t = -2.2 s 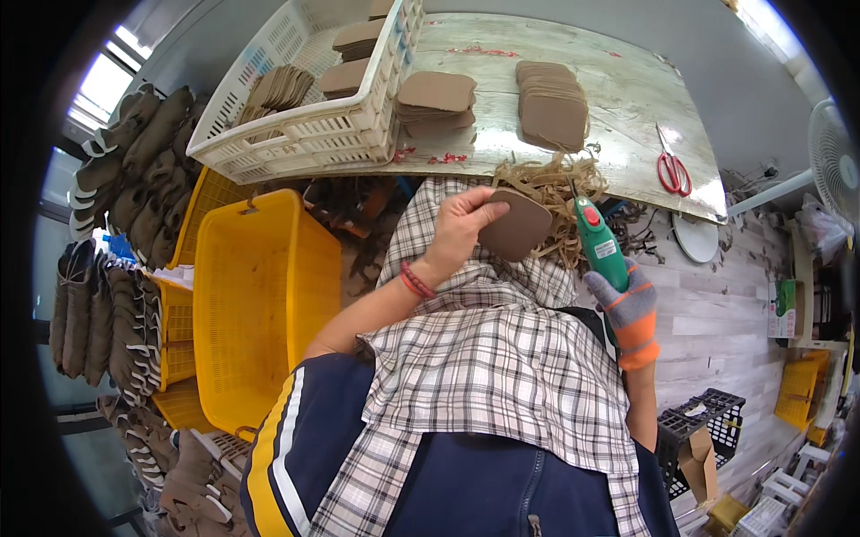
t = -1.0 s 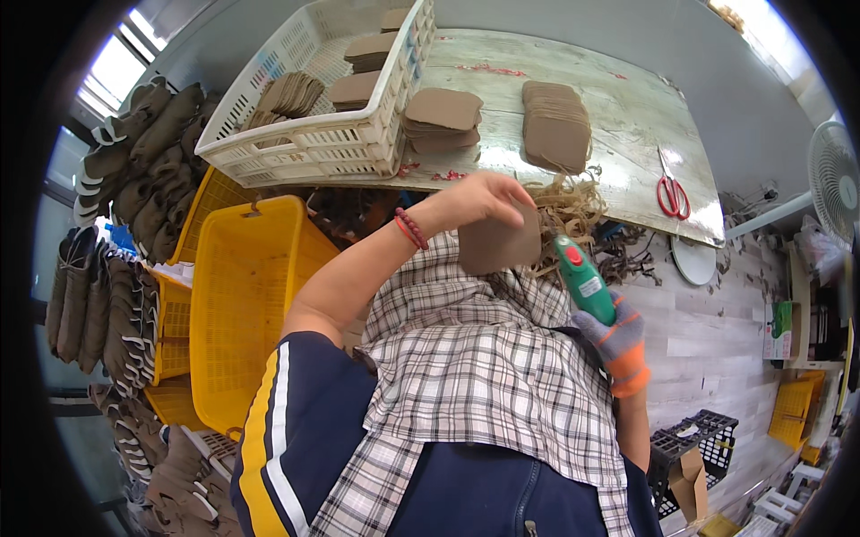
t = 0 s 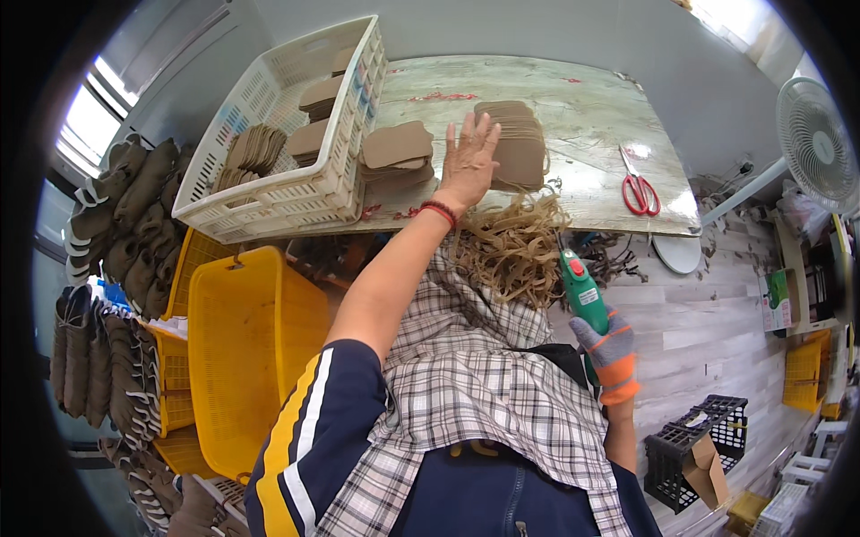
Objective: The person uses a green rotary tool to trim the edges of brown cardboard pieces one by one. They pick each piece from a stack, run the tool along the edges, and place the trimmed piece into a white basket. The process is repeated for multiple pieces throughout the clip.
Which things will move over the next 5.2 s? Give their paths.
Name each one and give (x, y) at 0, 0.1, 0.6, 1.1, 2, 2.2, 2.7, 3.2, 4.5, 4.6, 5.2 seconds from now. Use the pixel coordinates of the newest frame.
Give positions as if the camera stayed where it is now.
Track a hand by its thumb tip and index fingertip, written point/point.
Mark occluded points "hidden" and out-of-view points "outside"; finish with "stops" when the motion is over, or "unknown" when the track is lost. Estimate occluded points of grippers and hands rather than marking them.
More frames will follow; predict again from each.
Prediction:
green rotary cutting tool: (585, 297) (583, 298) (587, 279) (590, 236) (611, 229) (615, 240) (599, 268) (590, 268) (558, 269) (565, 268) (551, 300)
brown cardboard piece: (515, 162) (515, 161) (504, 158) (514, 134) (552, 187) (546, 187) (529, 208) (516, 236) (501, 266) (501, 259) (460, 317)
left hand: (492, 161)/(495, 128) (500, 168)/(504, 135) (498, 174)/(483, 168) (514, 142)/(509, 133) (551, 199)/(548, 178) (540, 200)/(540, 181) (517, 217)/(528, 195) (506, 230)/(511, 212) (508, 251)/(515, 241) (504, 240)/(511, 232) (475, 308)/(484, 278)
right hand: (573, 323)/(584, 312) (571, 324)/(583, 314) (573, 302)/(586, 299) (575, 255)/(586, 256) (596, 249)/(605, 249) (604, 260)/(611, 264) (588, 292)/(597, 289) (582, 292)/(590, 290) (553, 291)/(560, 288) (559, 290)/(565, 288) (542, 325)/(556, 316)

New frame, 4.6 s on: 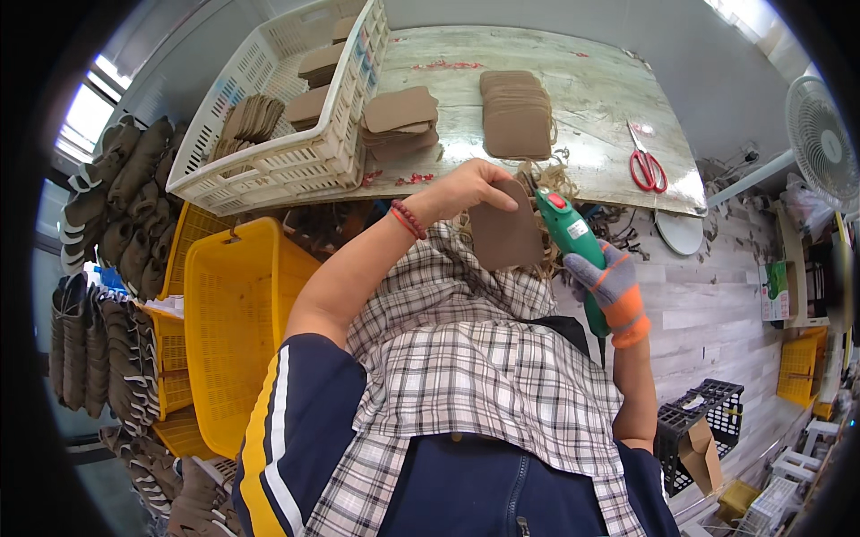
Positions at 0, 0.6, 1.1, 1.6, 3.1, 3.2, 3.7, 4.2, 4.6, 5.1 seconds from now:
green rotary cutting tool: (574, 238) (558, 271) (550, 295) (549, 297) (586, 272) (587, 269) (591, 247) (592, 195) (602, 196) (610, 197)
brown cardboard piece: (507, 227) (463, 286) (455, 282) (458, 273) hidden (402, 105) stops
brown cardboard piece: (517, 134) (517, 134) (517, 134) (517, 134) (517, 134) (517, 134) (523, 150) (513, 108) (527, 92) (548, 110)
left hand: (511, 207)/(518, 199) (479, 276)/(489, 246) (456, 271)/(463, 259) (471, 262)/(476, 255) (437, 99)/(428, 70) (483, 117)/(483, 85) (501, 156)/(490, 137) (504, 114)/(495, 107) (524, 104)/(515, 88) (546, 123)/(543, 103)
right hand: (567, 260)/(573, 258) (549, 296)/(562, 287) (543, 327)/(559, 303) (541, 333)/(560, 299) (576, 299)/(586, 288) (575, 297)/(586, 287) (580, 265)/(589, 265) (579, 214)/(588, 219) (586, 214)/(595, 218) (596, 213)/(603, 219)

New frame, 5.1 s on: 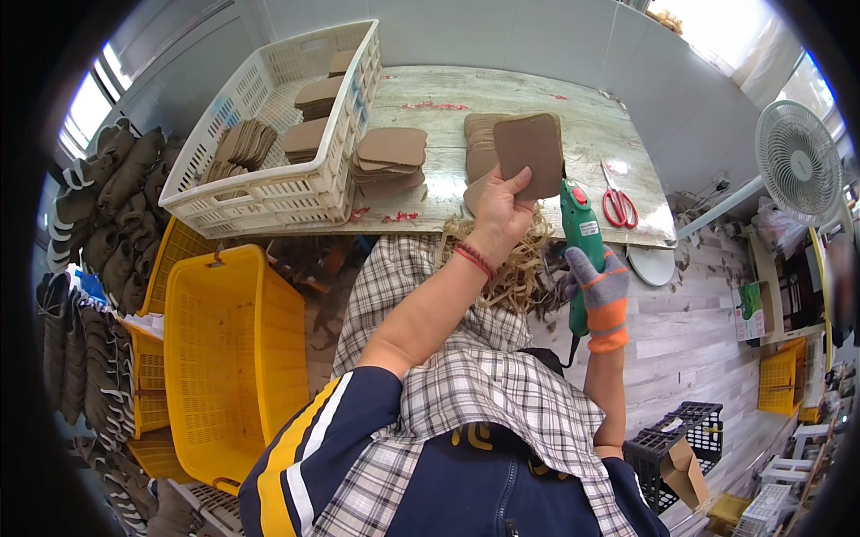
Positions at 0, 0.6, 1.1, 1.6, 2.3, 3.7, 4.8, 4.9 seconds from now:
green rotary cutting tool: (583, 235) (600, 238) (584, 269) (575, 270) (565, 285) (536, 311) stops
brown cardboard piece: (528, 156) (537, 191) (519, 214) (507, 240) (492, 232) (462, 317) (455, 296) (454, 294)
left hand: (525, 167)/(523, 148) (529, 202)/(531, 181) (505, 219)/(518, 202) (491, 231)/(497, 216) (485, 214)/(487, 203) (456, 304)/(460, 288) (467, 282)/(474, 271) (467, 282)/(474, 271)
right hand: (570, 250)/(576, 255) (592, 253)/(594, 259) (576, 290)/(582, 289) (568, 290)/(575, 293) (560, 306)/(565, 305) (530, 332)/(539, 326) (531, 347)/(545, 321) (531, 346)/(544, 320)

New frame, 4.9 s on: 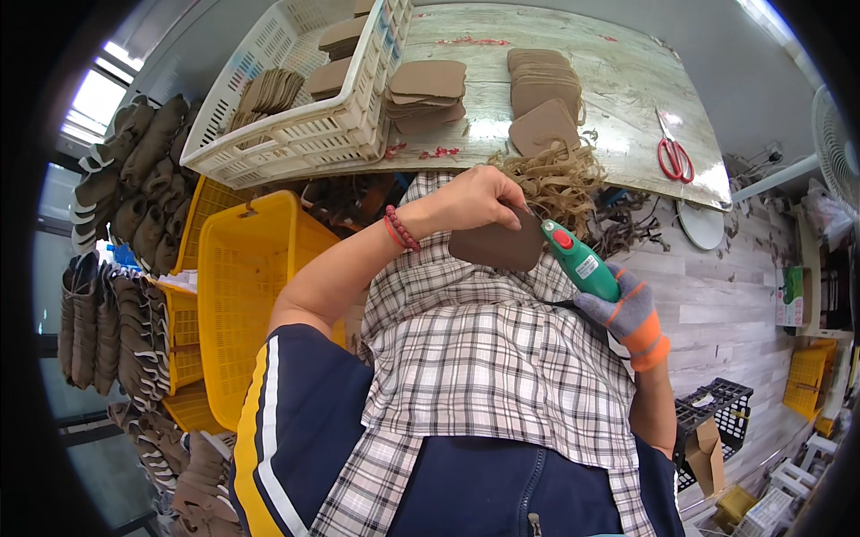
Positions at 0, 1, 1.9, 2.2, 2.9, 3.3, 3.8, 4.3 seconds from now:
green rotary cutting tool: (585, 267) (614, 252) (644, 182) (645, 185) (654, 180) (653, 199) (630, 217) (619, 225)
brown cardboard piece: (497, 238) (429, 75) stops
brown cardboard piece: (544, 129) (547, 127) (572, 79) (578, 88) (598, 135) (579, 137) (561, 174) (536, 177)
left hand: (512, 225)/(520, 213) (530, 135)/(518, 122) (568, 90)/(562, 77) (577, 99)/(571, 85) (591, 147)/(594, 128) (562, 145)/(573, 125) (549, 176)/(564, 161) (524, 165)/(526, 151)
right hand: (578, 301)/(593, 273) (604, 277)/(613, 271) (635, 200)/(637, 207) (638, 202)/(639, 209) (646, 195)/(646, 204) (645, 218)/(648, 224) (622, 238)/(629, 239) (613, 247)/(618, 247)

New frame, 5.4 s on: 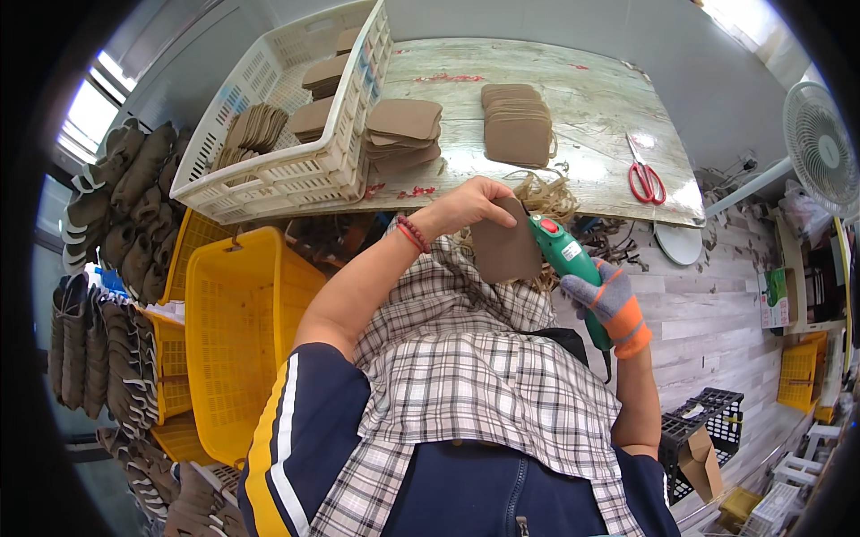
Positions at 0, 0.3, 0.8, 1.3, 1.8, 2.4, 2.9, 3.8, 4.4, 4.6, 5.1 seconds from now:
green rotary cutting tool: (567, 256) (577, 247) (597, 254) (590, 256) (604, 223) (611, 221) (625, 221) (608, 244) (599, 257) (592, 261) (574, 256)
brown cardboard piece: (505, 242) (493, 208) (401, 118) stops
brown cardboard piece: (517, 142) (517, 142) (517, 142) (504, 147) (532, 129) (559, 155) (566, 180) (544, 224) (522, 204) (519, 214) (517, 244)
left hand: (510, 225)/(518, 217) (496, 191)/(507, 177) (485, 124)/(491, 97) (500, 161)/(486, 146) (534, 142)/(525, 131) (557, 169)/(555, 154) (556, 194)/(561, 178) (528, 226)/(544, 210) (513, 186)/(516, 174) (515, 197)/(520, 184) (518, 228)/(525, 219)
right hand: (564, 279)/(570, 278) (573, 268)/(579, 266) (592, 272)/(597, 277) (583, 272)/(589, 277) (595, 239)/(599, 249) (602, 235)/(606, 244) (618, 236)/(619, 243) (601, 263)/(606, 268) (593, 278)/(598, 280) (588, 283)/(594, 284) (569, 279)/(578, 277)

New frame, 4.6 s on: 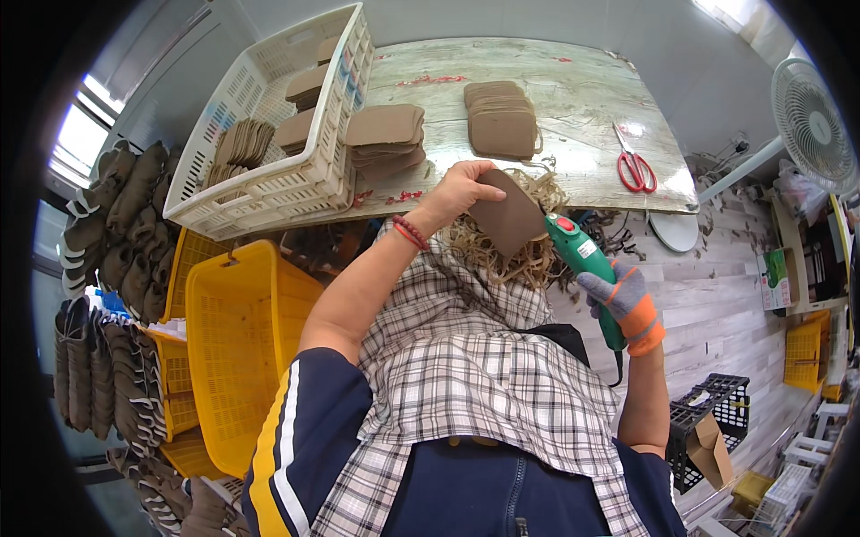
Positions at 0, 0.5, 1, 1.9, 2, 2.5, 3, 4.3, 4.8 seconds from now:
green rotary cutting tool: (583, 255) (564, 250) (571, 248) (577, 255) (577, 253) (582, 217) (588, 217) (587, 244) (582, 248)
brown cardboard piece: (507, 212) (507, 242) (482, 209) (377, 121) stops
brown cardboard piece: (504, 134) (504, 134) (504, 134) (504, 134) (508, 141) (498, 130) (518, 141) (519, 215) (497, 211)
left hand: (503, 195)/(506, 182) (507, 227)/(514, 216) (476, 194)/(483, 163) (489, 145)/(488, 121) (491, 152)/(489, 130) (507, 145)/(499, 130) (526, 157)/(518, 136) (505, 221)/(523, 197) (488, 195)/(486, 185)
right hand: (580, 278)/(587, 277) (560, 275)/(570, 272) (568, 272)/(573, 268) (572, 274)/(577, 278) (571, 273)/(578, 275) (575, 234)/(581, 242) (579, 234)/(586, 241) (583, 265)/(589, 264) (580, 268)/(586, 273)

